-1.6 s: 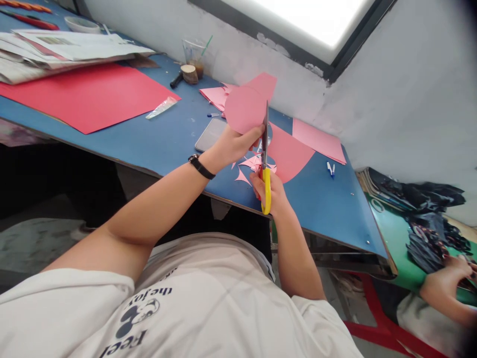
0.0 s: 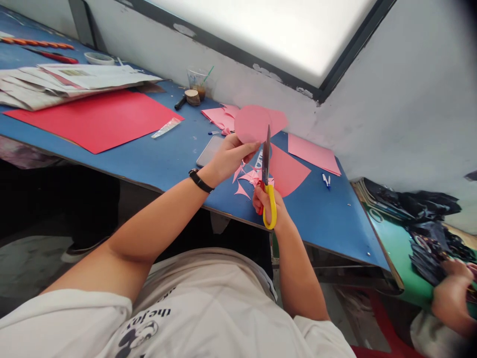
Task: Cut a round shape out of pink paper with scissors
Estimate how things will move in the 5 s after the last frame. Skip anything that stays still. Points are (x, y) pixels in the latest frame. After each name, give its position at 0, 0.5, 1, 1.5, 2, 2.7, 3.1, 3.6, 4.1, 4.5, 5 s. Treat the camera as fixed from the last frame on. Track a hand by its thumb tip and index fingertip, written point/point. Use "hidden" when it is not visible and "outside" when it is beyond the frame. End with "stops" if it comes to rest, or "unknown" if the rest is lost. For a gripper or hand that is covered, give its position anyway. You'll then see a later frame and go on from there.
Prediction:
pink paper piece with a rounded edge: (255, 123) (253, 130) (254, 132) (255, 131) (256, 130) (256, 130) (255, 131) (254, 131) (250, 130) (246, 129) (245, 128)
left hand: (265, 146)/(250, 154) (269, 149)/(255, 156) (272, 152)/(254, 159) (271, 153)/(254, 159) (271, 151)/(254, 159) (270, 152)/(253, 159) (270, 155)/(255, 159) (270, 154)/(254, 159) (261, 151)/(247, 160) (261, 135)/(248, 153) (262, 135)/(266, 155)
right hand: (251, 184)/(257, 198) (251, 181)/(259, 197) (248, 181)/(259, 199) (250, 181)/(259, 198) (251, 181)/(259, 197) (254, 181)/(260, 198) (256, 181)/(260, 199) (266, 184)/(259, 199) (264, 185)/(258, 200) (262, 187)/(256, 202) (258, 187)/(259, 204)

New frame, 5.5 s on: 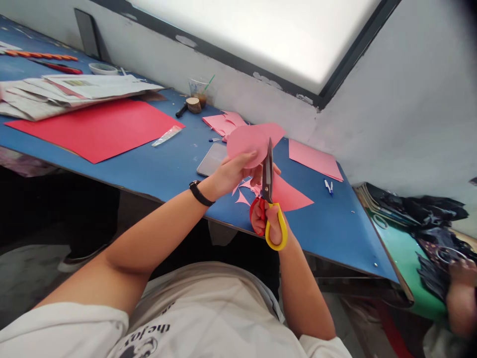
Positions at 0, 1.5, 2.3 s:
left hand: (264, 147)/(266, 173) (267, 162)/(262, 162) (263, 164)/(260, 165)

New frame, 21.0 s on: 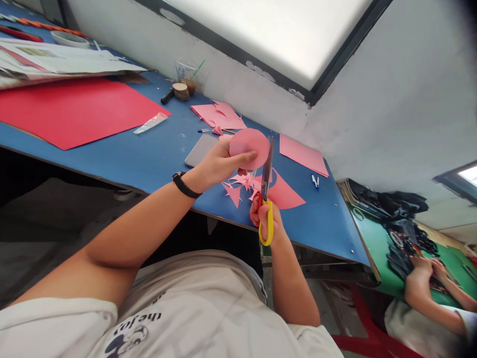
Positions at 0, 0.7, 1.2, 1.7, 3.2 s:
left hand: (265, 157)/(251, 162) (262, 156)/(247, 165) (260, 158)/(249, 157) (257, 152)/(248, 153) (253, 150)/(240, 154)

